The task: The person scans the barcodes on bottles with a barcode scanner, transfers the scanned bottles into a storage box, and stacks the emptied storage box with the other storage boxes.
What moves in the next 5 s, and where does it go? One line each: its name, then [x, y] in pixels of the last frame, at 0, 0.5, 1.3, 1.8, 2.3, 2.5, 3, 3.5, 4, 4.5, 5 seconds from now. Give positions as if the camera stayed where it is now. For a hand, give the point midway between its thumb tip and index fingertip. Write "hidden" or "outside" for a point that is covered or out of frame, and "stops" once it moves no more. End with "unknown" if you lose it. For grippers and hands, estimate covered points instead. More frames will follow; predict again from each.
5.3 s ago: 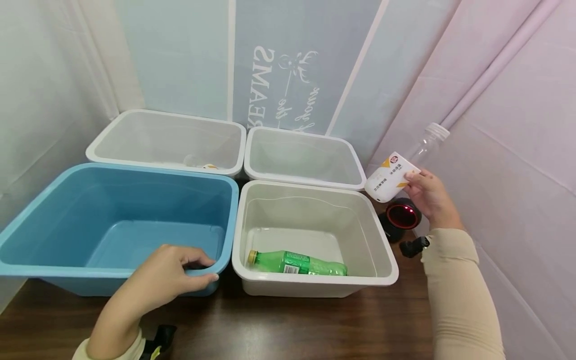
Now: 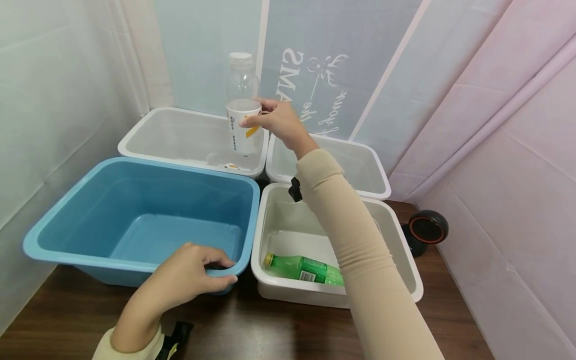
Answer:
clear plastic bottle with white label: [242, 106] [232, 121] [221, 131] [218, 139] [223, 166] stops
right hand: [244, 112] [235, 126] [227, 142] [229, 143] [254, 160] [270, 176] [282, 190] [288, 210] [297, 247] [309, 268] [312, 257]

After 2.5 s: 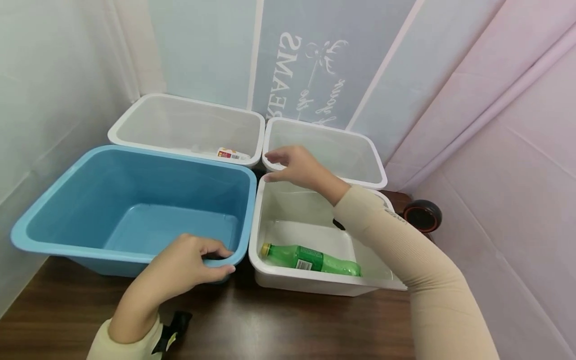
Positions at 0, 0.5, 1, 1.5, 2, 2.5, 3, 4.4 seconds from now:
right hand: [267, 166] [280, 180] [286, 200] [294, 237] [306, 257] [309, 246] [308, 247] [304, 272]

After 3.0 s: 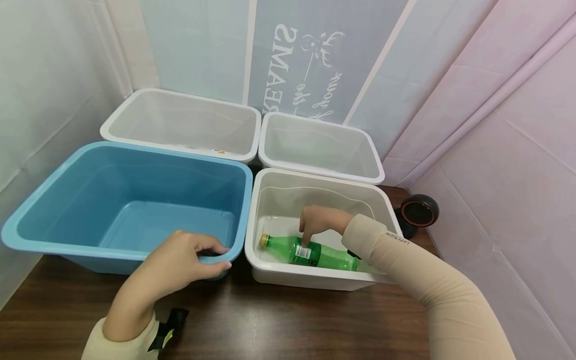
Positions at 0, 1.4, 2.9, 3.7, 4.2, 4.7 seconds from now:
green soda bottle with yellow cap: [309, 253] [310, 263] [311, 238] [326, 207] [336, 201] [342, 201]
right hand: [306, 243] [301, 267] [304, 236] [324, 198] [339, 191] [344, 191]

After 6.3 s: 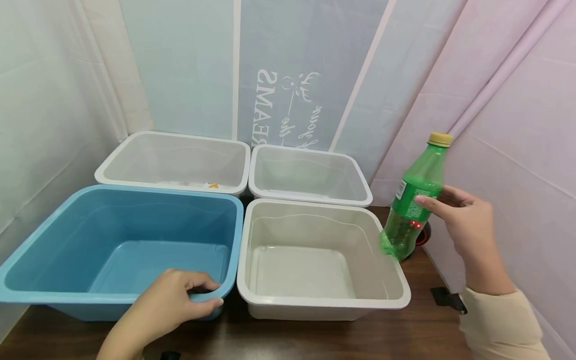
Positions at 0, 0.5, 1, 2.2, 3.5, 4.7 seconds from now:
green soda bottle with yellow cap: [415, 199] [430, 201] [428, 210] [424, 228] [412, 243] [413, 240]
right hand: [431, 193] [447, 195] [445, 205] [434, 222] [422, 241] [423, 238]

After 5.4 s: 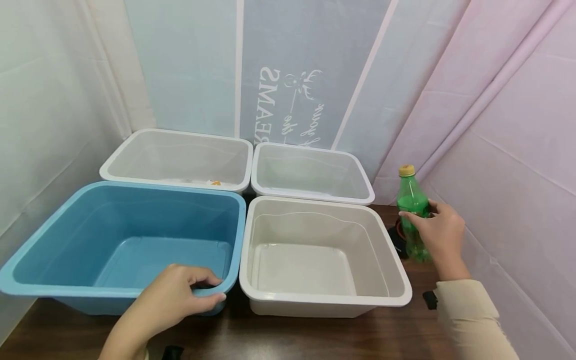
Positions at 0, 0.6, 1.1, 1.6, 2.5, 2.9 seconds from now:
green soda bottle with yellow cap: [414, 214] [406, 197] [396, 185] [377, 170] [338, 161] [322, 157]
right hand: [421, 208] [412, 192] [401, 178] [381, 168] [342, 160] [326, 156]

